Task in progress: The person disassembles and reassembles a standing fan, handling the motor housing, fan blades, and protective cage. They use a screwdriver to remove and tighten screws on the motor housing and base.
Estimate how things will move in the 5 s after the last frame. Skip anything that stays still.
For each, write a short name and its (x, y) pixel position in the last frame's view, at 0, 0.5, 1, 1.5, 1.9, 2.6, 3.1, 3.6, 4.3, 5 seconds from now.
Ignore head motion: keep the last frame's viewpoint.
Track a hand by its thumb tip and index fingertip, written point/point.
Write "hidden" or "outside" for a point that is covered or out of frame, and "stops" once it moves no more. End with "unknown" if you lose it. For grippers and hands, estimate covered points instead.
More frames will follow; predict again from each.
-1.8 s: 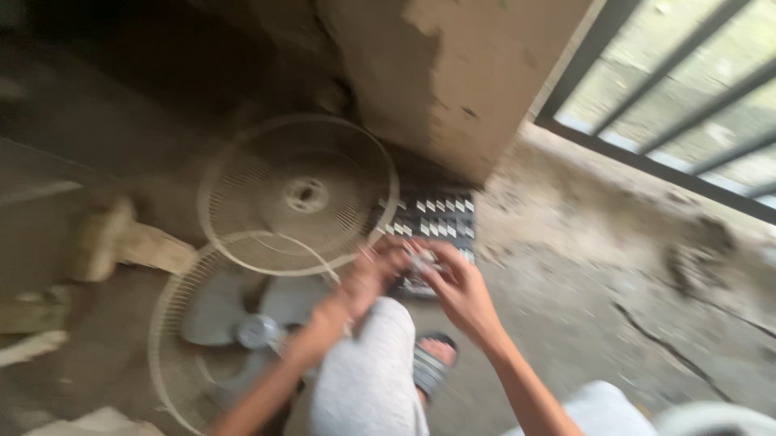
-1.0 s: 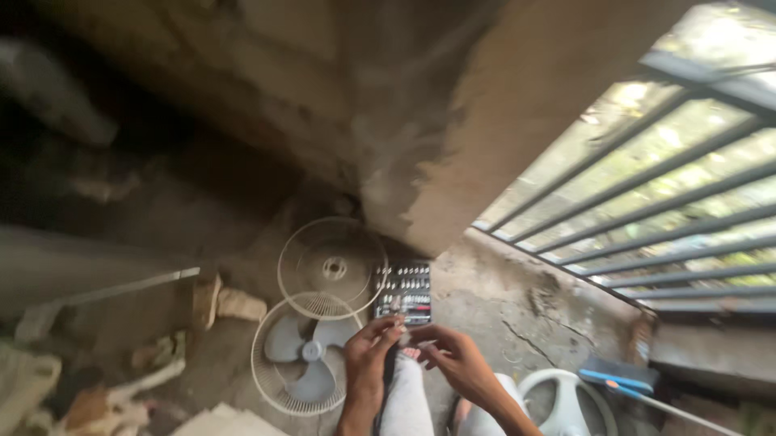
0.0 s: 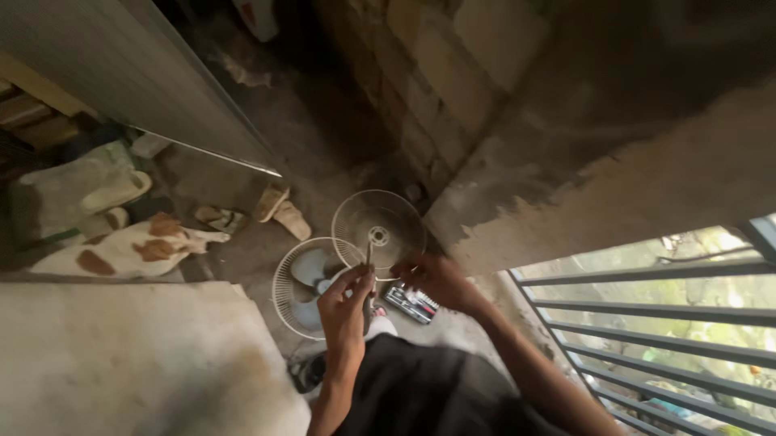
black-handled screwdriver: (369, 285) (320, 107) (281, 32) hidden hidden (308, 300) (474, 343) (513, 371) (549, 434) outside
brown stick broom: hidden hidden outside outside outside (366, 120) (582, 330) (632, 295) (622, 286) hidden
left hand: (372, 276)/(373, 267) (324, 119)/(323, 114) (286, 36)/(286, 34) (284, 41)/(282, 40) (288, 71)/(286, 69) (311, 313)/(312, 300) (455, 358)/(462, 352) (505, 395)/(512, 386) (545, 411)/(545, 402) outside
right hand: (405, 274)/(397, 272) (363, 113)/(357, 117) outside outside outside (354, 131)/(378, 108) (590, 334)/(619, 324) (648, 279)/(673, 278) (667, 255)/(665, 260) outside

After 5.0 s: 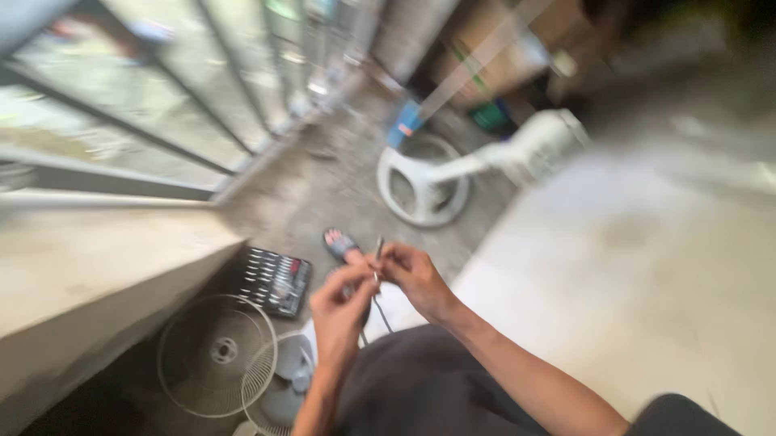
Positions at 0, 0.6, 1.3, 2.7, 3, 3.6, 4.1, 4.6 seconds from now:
black-handled screwdriver: (377, 260) (533, 283) (561, 313) (557, 343) (553, 360) (557, 352) (503, 362) (500, 335)
small metal screwdriver bit: hidden (512, 243) (552, 276) (556, 299) (522, 302) hidden hidden hidden
left hand: (374, 276)/(373, 267) (506, 258)/(511, 252) (553, 292)/(555, 282) (556, 315)/(559, 305) (558, 316)/(560, 308) (525, 317)/(525, 305) (508, 316)/(507, 308) (504, 311)/(505, 302)
right hand: (376, 255)/(370, 258) (537, 281)/(530, 283) (561, 312)/(555, 318) (555, 329)/(552, 310) (577, 323)/(547, 297) (573, 314)/(542, 304) (508, 323)/(491, 337) (498, 325)/(485, 331)

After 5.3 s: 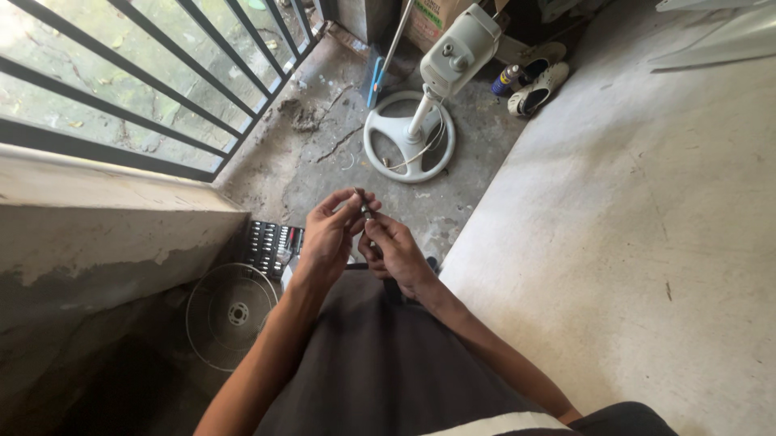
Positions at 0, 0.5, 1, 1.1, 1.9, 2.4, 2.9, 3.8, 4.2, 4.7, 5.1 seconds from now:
black-handled screwdriver: (378, 248) (381, 254) (385, 252) (386, 254) (387, 248) (397, 240) (400, 236) (369, 204) (328, 160) (305, 152) (302, 137)
small metal screwdriver bit: (360, 196) (366, 200) (369, 200) (371, 202) (378, 199) (394, 197) (394, 197) (352, 160) (321, 120) (303, 114) (295, 96)
left hand: (353, 196)/(359, 191) (366, 203)/(366, 200) (368, 201)/(369, 198) (368, 203)/(369, 201) (379, 202)/(380, 201) (388, 195)/(393, 192) (390, 198)/(398, 194) (330, 159)/(338, 154) (311, 113)/(324, 114) (292, 96)/(310, 104) (282, 88)/(297, 91)
right hand: (369, 221)/(358, 230) (373, 224)/(361, 239) (381, 220)/(369, 238) (381, 222)/(369, 240) (394, 205)/(372, 213) (406, 198)/(381, 199) (401, 202)/(389, 216) (363, 208)/(352, 196) (310, 171)/(315, 146) (288, 166)/(298, 142) (290, 158)/(304, 132)

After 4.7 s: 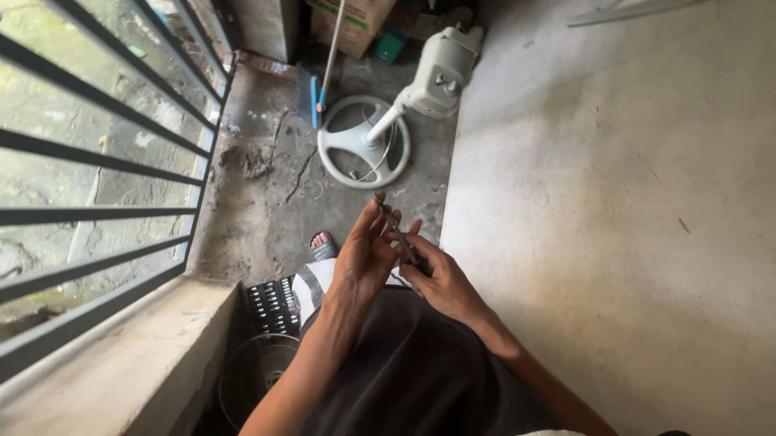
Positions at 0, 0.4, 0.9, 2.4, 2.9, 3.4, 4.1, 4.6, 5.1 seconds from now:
black-handled screwdriver: (409, 249) (399, 236) (448, 222) (411, 175) (415, 154) (417, 146) stops
small metal screwdriver bit: (387, 213) (373, 200) (419, 184) (414, 131) (425, 113) (429, 109) (428, 114) stops
left hand: (373, 202)/(386, 199) (362, 199)/(373, 194) (407, 183)/(413, 177) (410, 133)/(415, 134) (423, 108)/(428, 111) (424, 103)/(432, 104) (419, 109)/(431, 104) (418, 116)/(429, 113) (417, 116)/(429, 112)
right hand: (399, 269)/(390, 240) (395, 260)/(389, 228) (440, 243)/(440, 197) (415, 179)/(405, 177) (423, 155)/(410, 151) (424, 148)/(412, 143) stops

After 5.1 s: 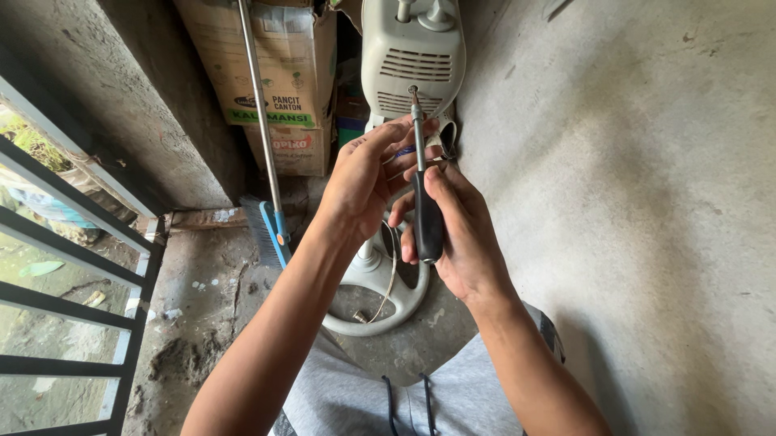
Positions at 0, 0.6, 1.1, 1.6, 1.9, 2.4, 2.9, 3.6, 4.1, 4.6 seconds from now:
left hand: (397, 124)/(419, 118) (393, 128)/(415, 121) (397, 126)/(410, 118) (402, 119)/(411, 96) (407, 119)/(410, 92) (391, 126)/(394, 94) stops

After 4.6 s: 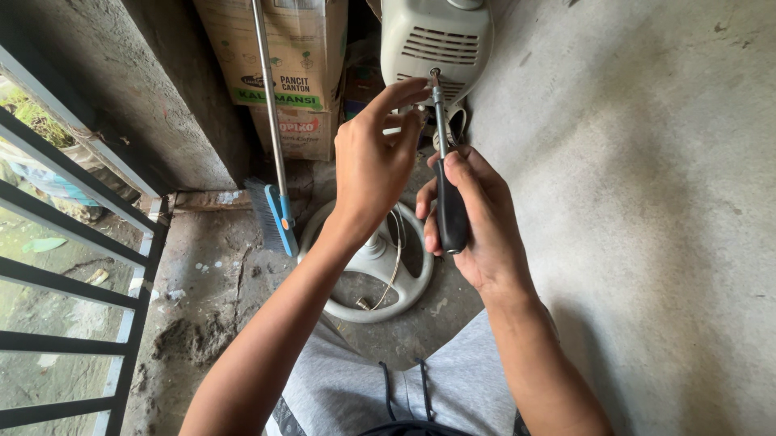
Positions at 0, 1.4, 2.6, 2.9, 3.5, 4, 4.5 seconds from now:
black-handled screwdriver: (444, 167) (432, 163) (431, 174) (426, 171) (433, 179) (444, 191) (454, 204)
small metal screwdriver bit: (436, 80) (442, 77) hidden hidden (438, 96) (445, 110) (456, 127)
left hand: (414, 112)/(422, 77) (410, 97)/(427, 62) (430, 104)/(436, 67) (425, 99)/(429, 64) (417, 95)/(429, 65) (411, 82)/(360, 23) (425, 81)/(364, 27)
right hand: (457, 153)/(433, 163) (431, 162)/(429, 164) (422, 171)/(427, 164) (413, 172)/(422, 163) (425, 182)/(428, 184) (437, 195)/(440, 196) (445, 208)/(448, 209)

